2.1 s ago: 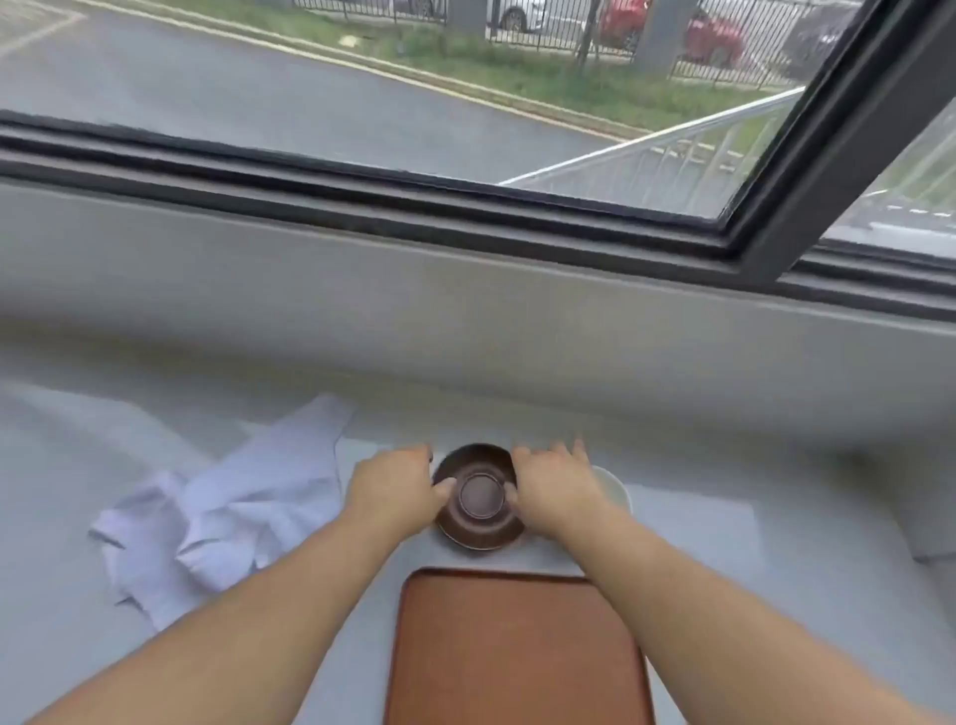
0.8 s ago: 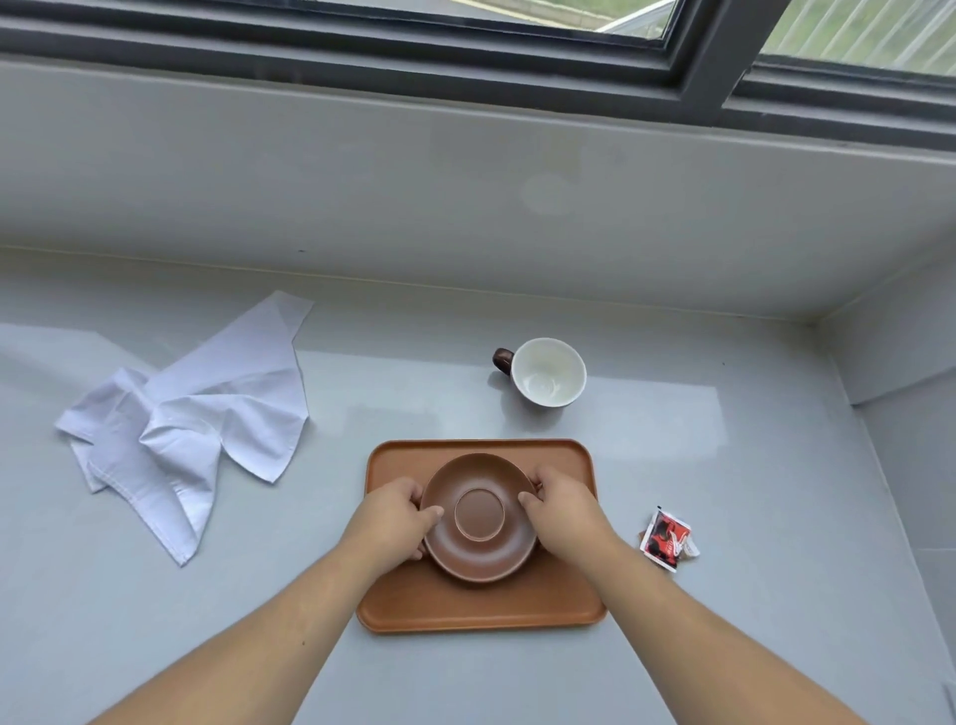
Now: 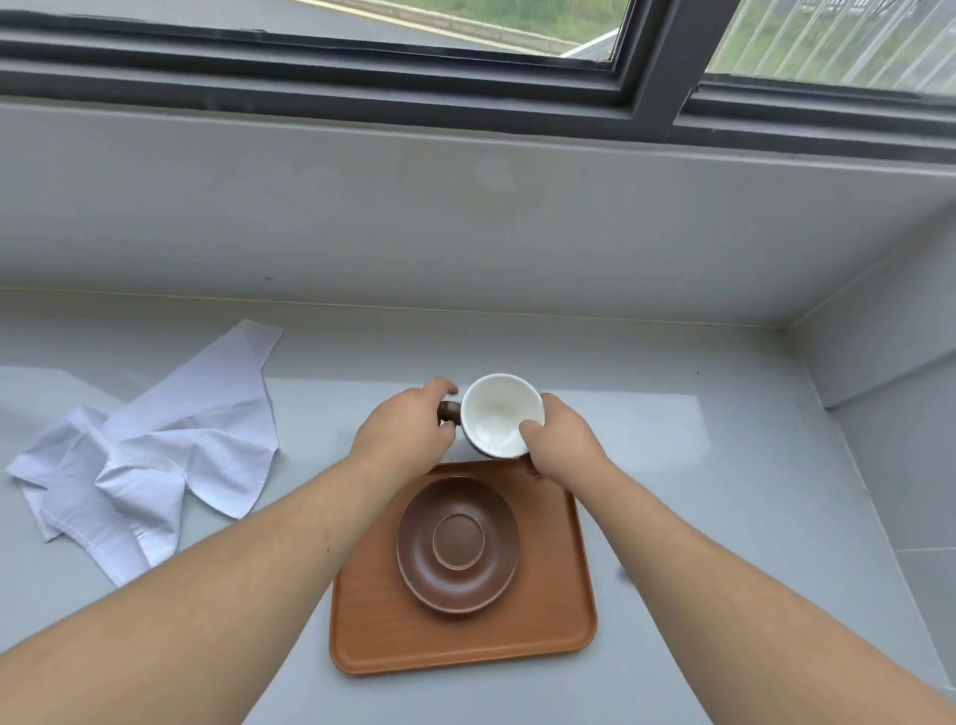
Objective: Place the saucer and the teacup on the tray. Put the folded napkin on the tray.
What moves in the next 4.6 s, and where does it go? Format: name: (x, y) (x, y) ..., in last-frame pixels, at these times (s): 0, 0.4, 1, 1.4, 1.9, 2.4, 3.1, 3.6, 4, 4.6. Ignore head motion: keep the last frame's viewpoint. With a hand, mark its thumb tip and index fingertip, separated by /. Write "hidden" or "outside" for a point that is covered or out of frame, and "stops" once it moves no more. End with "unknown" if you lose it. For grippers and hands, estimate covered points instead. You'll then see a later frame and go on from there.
brown teacup with white inside: (500, 416) (467, 522) (451, 541) stops
white cloth napkin: (161, 453) (161, 453) (161, 453) (173, 454) (129, 445) (133, 415) outside (65, 528) (122, 586) (194, 514)
left hand: (444, 418)/(452, 395) (404, 532)/(401, 539) (290, 548)/(288, 515) (150, 520)/(87, 495) (130, 472)/(120, 430) outside outside outside outside (18, 433)/outside
right hand: (536, 428)/(527, 416) (504, 527)/(493, 505) (464, 515)/(481, 477) (187, 529)/(209, 505) (144, 466)/(150, 464) (193, 306)/(188, 299) outside (216, 685)/(179, 682) (252, 647)/(231, 649) (322, 437)/(318, 439)

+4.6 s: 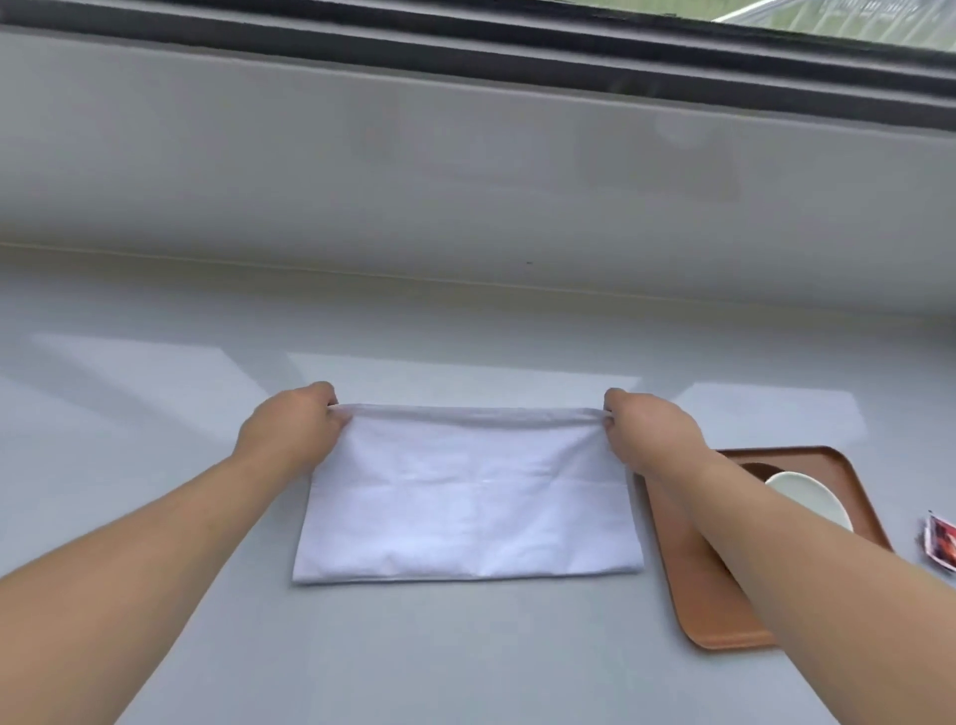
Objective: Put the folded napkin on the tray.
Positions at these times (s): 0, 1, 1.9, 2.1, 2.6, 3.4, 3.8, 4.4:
white cloth napkin: (471, 493) (478, 465) (471, 446) (466, 498) (482, 467) (666, 478) (753, 528) (721, 556)
left hand: (336, 408)/(323, 419) (351, 502)/(337, 505) (348, 468)/(343, 476) (334, 489)/(328, 499) (349, 420)/(317, 438) (654, 508)/(647, 446) (724, 546)/(713, 529) (706, 593)/(677, 615)
right hand: (631, 420)/(627, 422) (620, 451)/(617, 447) (606, 468)/(601, 465) (597, 511)/(603, 508) (630, 456)/(653, 461) (646, 467)/(647, 453) (743, 447)/(702, 420) (709, 462)/(688, 456)

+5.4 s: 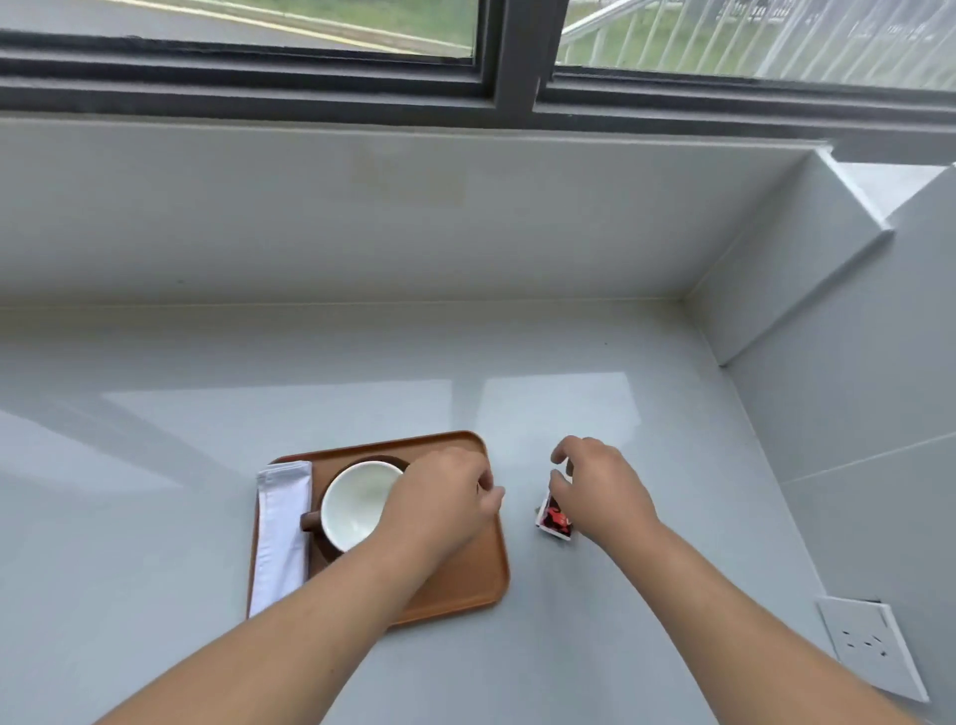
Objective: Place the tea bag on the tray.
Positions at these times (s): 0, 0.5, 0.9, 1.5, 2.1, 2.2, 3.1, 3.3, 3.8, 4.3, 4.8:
white cloth napkin: (281, 538) (281, 538) (281, 538) (281, 538) (281, 538) (281, 538) (281, 538) (281, 538) (281, 538) (281, 538) (255, 564)
red and black tea bag packet: (556, 517) (563, 503) (578, 493) (554, 467) (492, 464) (481, 459) (465, 457) (464, 457) (463, 455) (457, 455) (450, 454)
tan and white sachet: hidden hidden (564, 521) (566, 496) (459, 456) (445, 458) (437, 460) (441, 461) (438, 458) (427, 461) (415, 463)
left hand: (497, 480)/(485, 483) (567, 516)/(532, 481) (570, 530)/(543, 481) (561, 501)/(538, 489) (452, 437)/(448, 444) (438, 443)/(435, 446) (431, 448)/(412, 425) (440, 442)/(427, 443) (445, 471)/(429, 477) (328, 462)/(323, 472) (263, 626)/(245, 632)
right hand: (560, 468)/(557, 458) (572, 507)/(574, 490) (592, 494)/(598, 493) (568, 464)/(567, 471) (507, 450)/(507, 456) (493, 446)/(496, 450) (472, 439)/(489, 434) (470, 464)/(478, 458) (477, 491)/(461, 460) (364, 437)/(363, 445) (267, 554)/(272, 562)

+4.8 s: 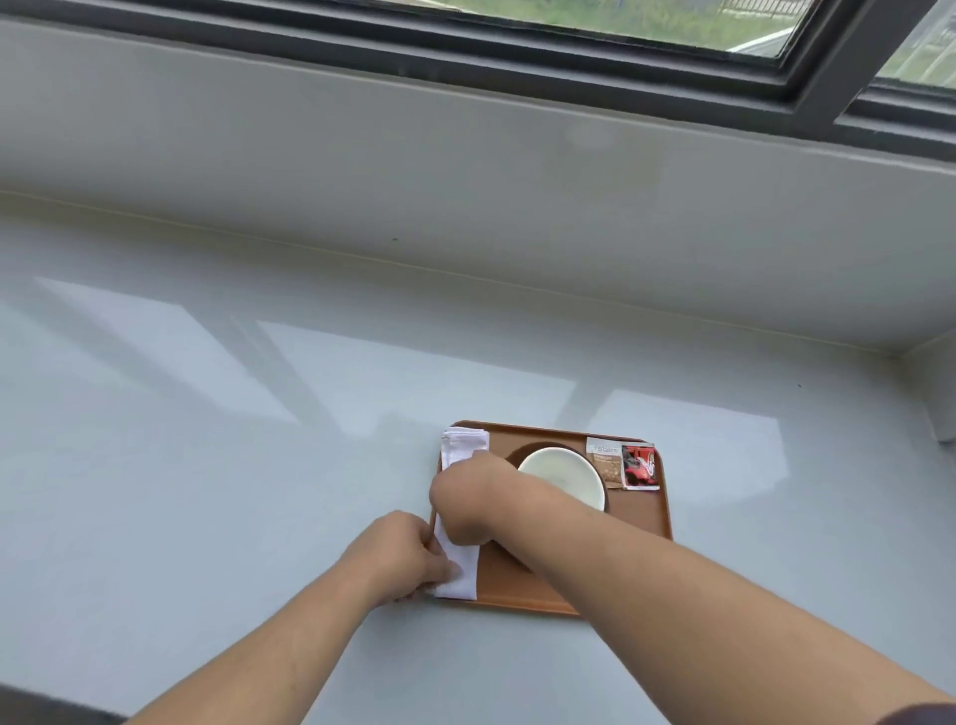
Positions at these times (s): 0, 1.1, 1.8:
white cloth napkin: (459, 516) (461, 519) (462, 487)
left hand: (448, 575)/(432, 575) (458, 574)/(408, 594) (439, 580)/(408, 596)
right hand: (457, 509)/(467, 518) (477, 429)/(478, 441) (451, 561)/(457, 549)

